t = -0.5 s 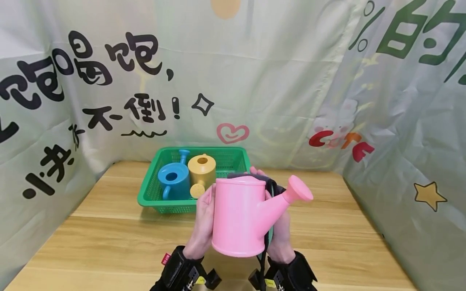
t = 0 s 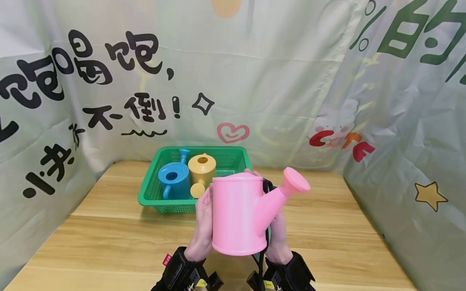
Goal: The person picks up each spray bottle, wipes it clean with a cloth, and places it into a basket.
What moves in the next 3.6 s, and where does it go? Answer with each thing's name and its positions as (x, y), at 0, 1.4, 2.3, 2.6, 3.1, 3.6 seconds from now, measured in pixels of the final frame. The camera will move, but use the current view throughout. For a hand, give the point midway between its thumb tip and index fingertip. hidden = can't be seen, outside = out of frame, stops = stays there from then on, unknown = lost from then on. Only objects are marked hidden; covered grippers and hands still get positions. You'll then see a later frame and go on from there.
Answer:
pink watering can: (242, 214) (232, 172) (229, 173) (231, 175) (228, 176) (227, 178)
gray and green cloth: (268, 188) (282, 200) (288, 204) (286, 204) (283, 202) (281, 208)
left hand: (224, 185) (225, 178) (235, 181) (235, 185) (232, 193) (220, 191)
right hand: (272, 206) (298, 175) (298, 176) (296, 177) (293, 176) (292, 181)

